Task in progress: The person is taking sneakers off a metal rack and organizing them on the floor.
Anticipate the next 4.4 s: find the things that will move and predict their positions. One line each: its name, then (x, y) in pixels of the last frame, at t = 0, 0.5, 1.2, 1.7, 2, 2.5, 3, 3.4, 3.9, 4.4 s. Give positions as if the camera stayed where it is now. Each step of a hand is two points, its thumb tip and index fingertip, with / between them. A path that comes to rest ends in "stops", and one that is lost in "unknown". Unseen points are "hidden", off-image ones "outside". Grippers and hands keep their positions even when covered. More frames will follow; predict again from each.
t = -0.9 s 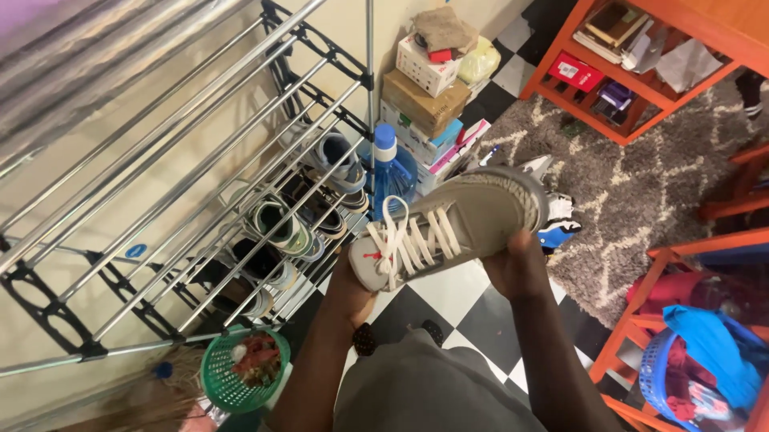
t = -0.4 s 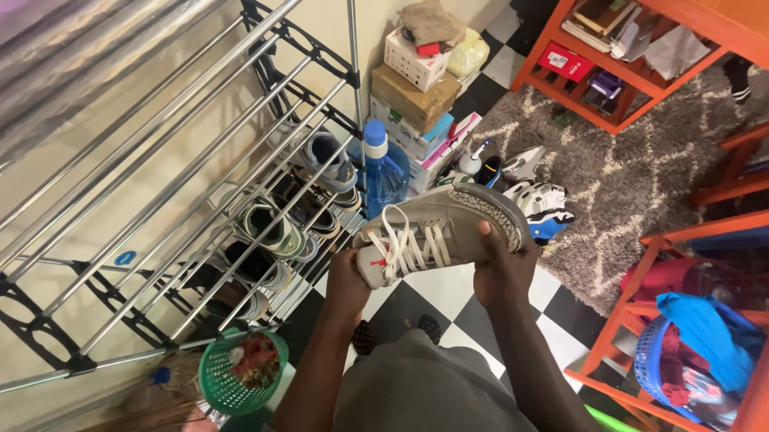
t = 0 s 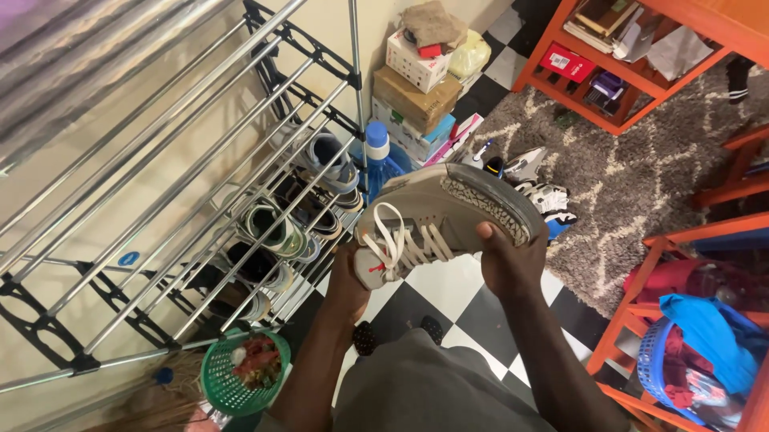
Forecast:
gray sneaker with white laces: (445, 220) (431, 222) (442, 214) (428, 235) (427, 230) (413, 217) (442, 207) (432, 231) (499, 228) (524, 199)
left hand: (370, 250)/(376, 241) (373, 250)/(393, 233) (354, 235)/(371, 226) (345, 224)/(377, 212) (355, 217)/(378, 210) (362, 211)/(351, 243) (358, 208)/(372, 200) (365, 212)/(386, 218) (520, 254)/(491, 243) (472, 182)/(473, 176)
right hand: (488, 228)/(493, 194) (499, 205)/(487, 166) (500, 221)/(503, 181) (527, 214)/(481, 196) (523, 194)/(488, 188) (464, 266)/(454, 227) (486, 268)/(488, 220) (479, 307)/(483, 234) (515, 272)/(540, 209) (528, 237)/(570, 172)

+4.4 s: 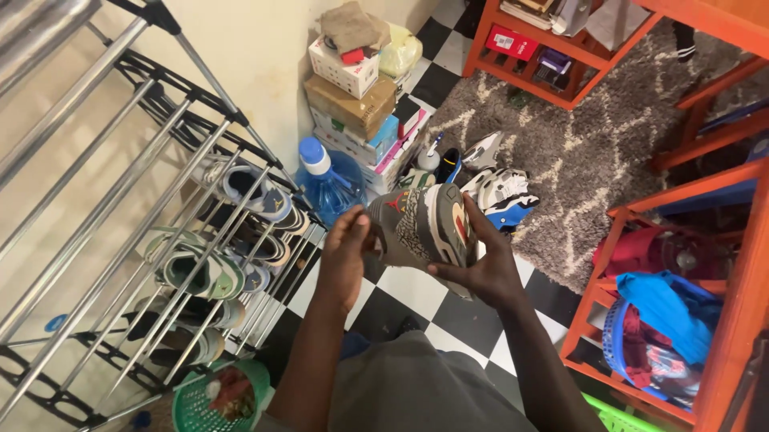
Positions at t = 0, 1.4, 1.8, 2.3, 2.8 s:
gray sneaker with white laces: (423, 228) (513, 106) (605, 110) (528, 154) (465, 172)
left hand: (362, 220)/(370, 209) (452, 92)/(454, 97) (504, 113)/(500, 121) (481, 128)/(478, 139) (455, 155)/(454, 162)
right hand: (428, 272)/(465, 194) (507, 131)/(562, 92) (586, 137)/(634, 113) (517, 166)/(546, 156) (482, 184)/(495, 178)

